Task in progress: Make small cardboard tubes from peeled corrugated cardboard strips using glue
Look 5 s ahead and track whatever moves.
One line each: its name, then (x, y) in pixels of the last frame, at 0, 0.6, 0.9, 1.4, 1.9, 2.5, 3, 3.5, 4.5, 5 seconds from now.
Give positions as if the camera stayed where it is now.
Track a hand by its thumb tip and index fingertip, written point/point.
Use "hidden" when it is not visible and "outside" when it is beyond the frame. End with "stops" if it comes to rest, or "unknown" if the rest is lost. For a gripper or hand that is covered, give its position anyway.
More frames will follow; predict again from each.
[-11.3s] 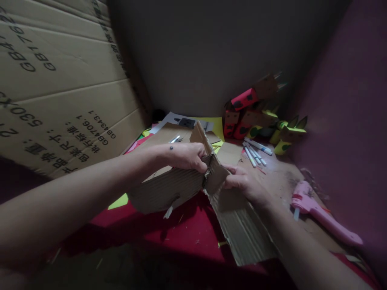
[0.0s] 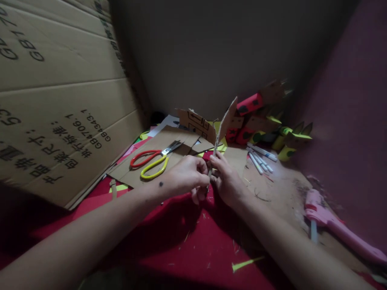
corrugated cardboard strip with printed arrows: (217, 140) (209, 140) (209, 146) (211, 146) (211, 147) (209, 147) (211, 146) (212, 149) (215, 150) (212, 151)
left hand: (211, 185)/(211, 180) (205, 187)/(207, 182) (203, 185)/(210, 179) (210, 190)/(215, 177) (207, 184)/(214, 169) (208, 182)/(206, 186) (206, 181)/(207, 188) (205, 183)/(206, 187) (207, 179)/(211, 192) (206, 181)/(206, 190)
right hand: (212, 159)/(211, 150) (206, 172)/(207, 156) (211, 168)/(207, 159) (212, 167)/(209, 161) (213, 165)/(212, 162) (213, 164)/(212, 159) (207, 172)/(204, 159) (206, 180)/(208, 184) (210, 181)/(210, 188) (210, 182)/(210, 191)

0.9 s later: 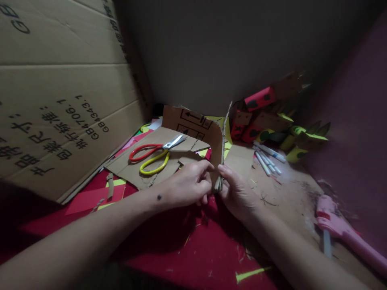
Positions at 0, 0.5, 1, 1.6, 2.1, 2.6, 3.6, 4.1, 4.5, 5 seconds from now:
corrugated cardboard strip with printed arrows: (216, 143) (219, 143) (218, 144) (217, 144) (219, 143) (220, 146) (223, 148) (219, 148) stops
left hand: (208, 185)/(216, 180) (216, 191)/(221, 177) (213, 184)/(221, 169) (214, 182)/(211, 187) (212, 182)/(213, 189) (210, 184)/(211, 188) (213, 180)/(216, 193) (211, 181)/(211, 191) (210, 182)/(213, 191) (205, 185)/(212, 196)
right hand: (218, 168)/(212, 157) (219, 166)/(215, 160) (220, 165)/(219, 161) (220, 163)/(219, 157) (213, 173)/(211, 157) (212, 180)/(214, 184) (216, 181)/(215, 190) (215, 183)/(215, 192) (214, 183)/(213, 193) (211, 186)/(210, 194)

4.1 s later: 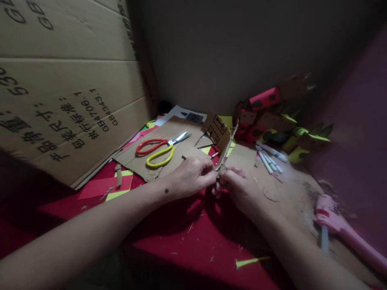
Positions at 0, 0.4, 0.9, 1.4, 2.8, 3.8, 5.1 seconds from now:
left hand: (214, 174)/(214, 184) (213, 175)/(216, 183) (209, 178)/(215, 187) (210, 177)/(219, 185) (212, 180)/(212, 187) (210, 183)/(210, 189) (207, 184)/(209, 188)
right hand: (218, 176)/(218, 184) (217, 176)/(216, 185) (214, 178)/(213, 185) (217, 177)/(217, 186) (212, 176)/(214, 185) (213, 182)/(207, 185) (212, 180)/(210, 185)

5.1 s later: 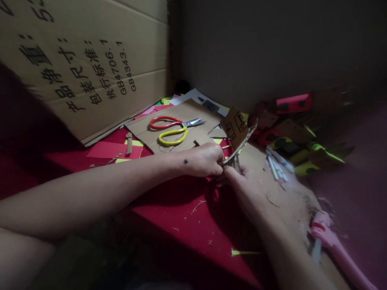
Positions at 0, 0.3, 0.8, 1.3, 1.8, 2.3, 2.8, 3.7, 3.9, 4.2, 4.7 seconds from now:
right hand: (222, 170)/(219, 174) (223, 172)/(220, 175) (222, 175)/(221, 176) (219, 173)/(219, 173) (223, 172)/(223, 172) (224, 168)/(224, 168) (224, 168)/(226, 169) (225, 170)/(224, 167) (225, 171)/(223, 165) (228, 169)/(225, 165) (225, 173)/(226, 166)

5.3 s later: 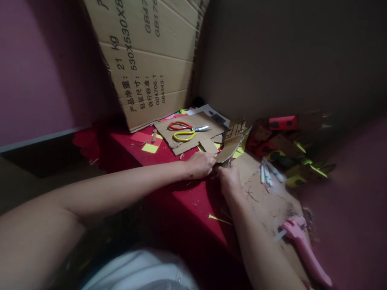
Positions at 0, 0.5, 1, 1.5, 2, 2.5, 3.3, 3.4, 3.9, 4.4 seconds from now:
corrugated cardboard strip with printed arrows: (231, 145) (232, 145) (231, 148) (229, 144) (230, 143) (225, 142) (221, 141) stops
left hand: (212, 166)/(212, 168) (211, 165)/(211, 168) (214, 170)/(214, 168) (209, 165)/(209, 168) (219, 161)/(222, 160) (219, 156)/(220, 160) (216, 155)/(218, 157) (214, 153)/(216, 156) (213, 157)/(217, 158) (212, 161)/(215, 161)
right hand: (214, 167)/(216, 165) (216, 167)/(217, 164) (218, 168)/(218, 166) (216, 166)/(217, 161) (220, 164)/(223, 158) (219, 165)/(224, 155) (217, 166)/(223, 155) (217, 166)/(222, 156) stops

